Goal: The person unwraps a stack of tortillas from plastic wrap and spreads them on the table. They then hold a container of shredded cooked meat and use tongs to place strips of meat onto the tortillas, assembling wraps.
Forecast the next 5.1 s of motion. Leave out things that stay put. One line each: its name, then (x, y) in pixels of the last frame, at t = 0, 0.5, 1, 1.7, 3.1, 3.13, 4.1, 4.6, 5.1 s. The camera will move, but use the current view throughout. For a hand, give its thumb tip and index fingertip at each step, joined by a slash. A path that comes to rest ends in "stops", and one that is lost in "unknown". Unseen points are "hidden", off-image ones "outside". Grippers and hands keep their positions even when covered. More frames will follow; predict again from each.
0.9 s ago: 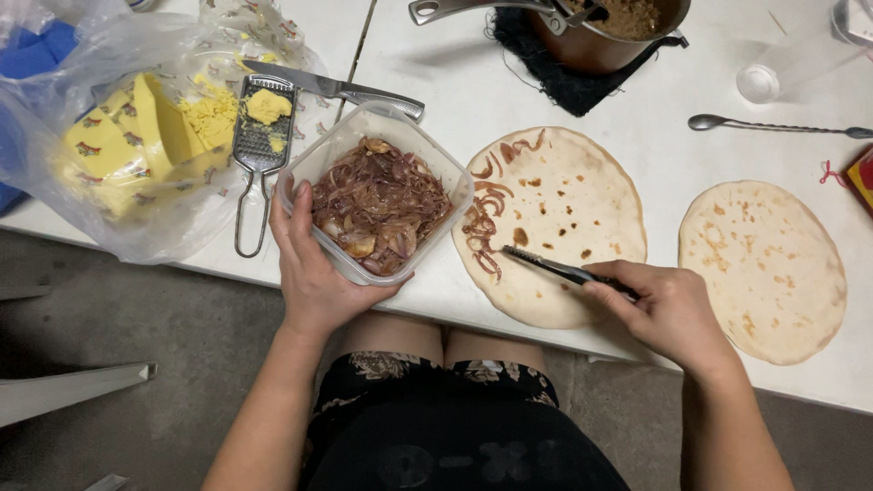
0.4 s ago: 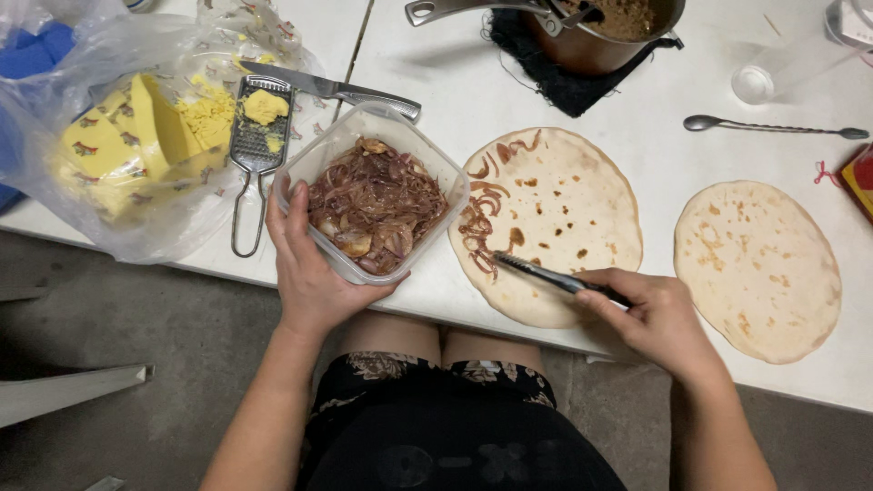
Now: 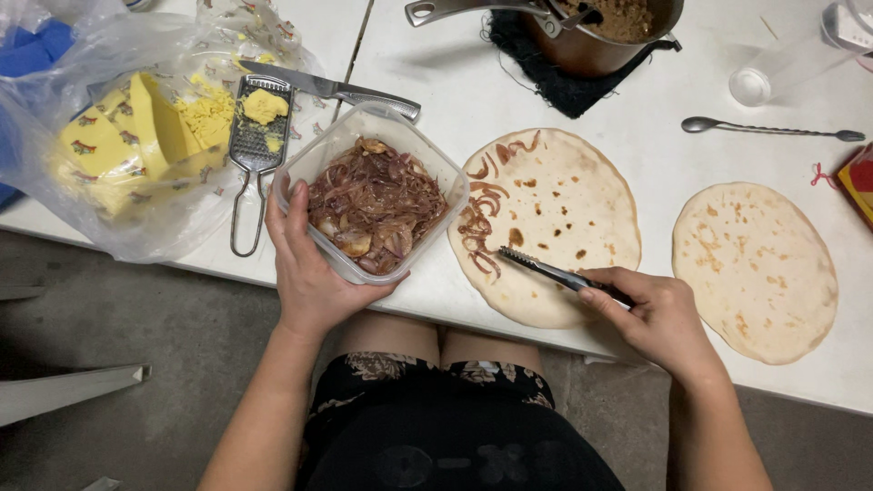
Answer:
metal tongs with black grips: (565, 277) (569, 274) (573, 270) (583, 254) (616, 174) (615, 173) (591, 167) (585, 174) (483, 176)
right hand: (582, 295)/(585, 277) (587, 292)/(592, 278) (590, 291)/(595, 274) (601, 273)/(599, 250) (631, 193)/(643, 189) (628, 191)/(641, 188) (600, 180)/(612, 178) (596, 189)/(608, 185) (505, 194)/(514, 180)

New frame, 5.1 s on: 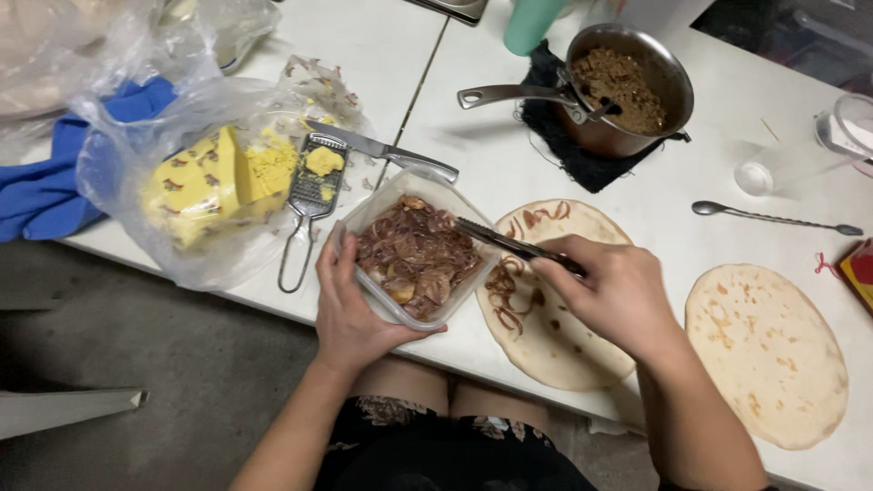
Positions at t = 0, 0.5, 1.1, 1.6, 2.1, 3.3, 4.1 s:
metal tongs with black grips: (518, 247) (494, 232) (476, 273) (482, 228) (458, 250) (460, 249) (491, 257)
right hand: (539, 266)/(546, 253) (502, 249)/(513, 244) (486, 281)/(492, 263) (494, 247)/(510, 234) (465, 266)/(480, 250) (476, 268)/(485, 252) (507, 276)/(521, 260)

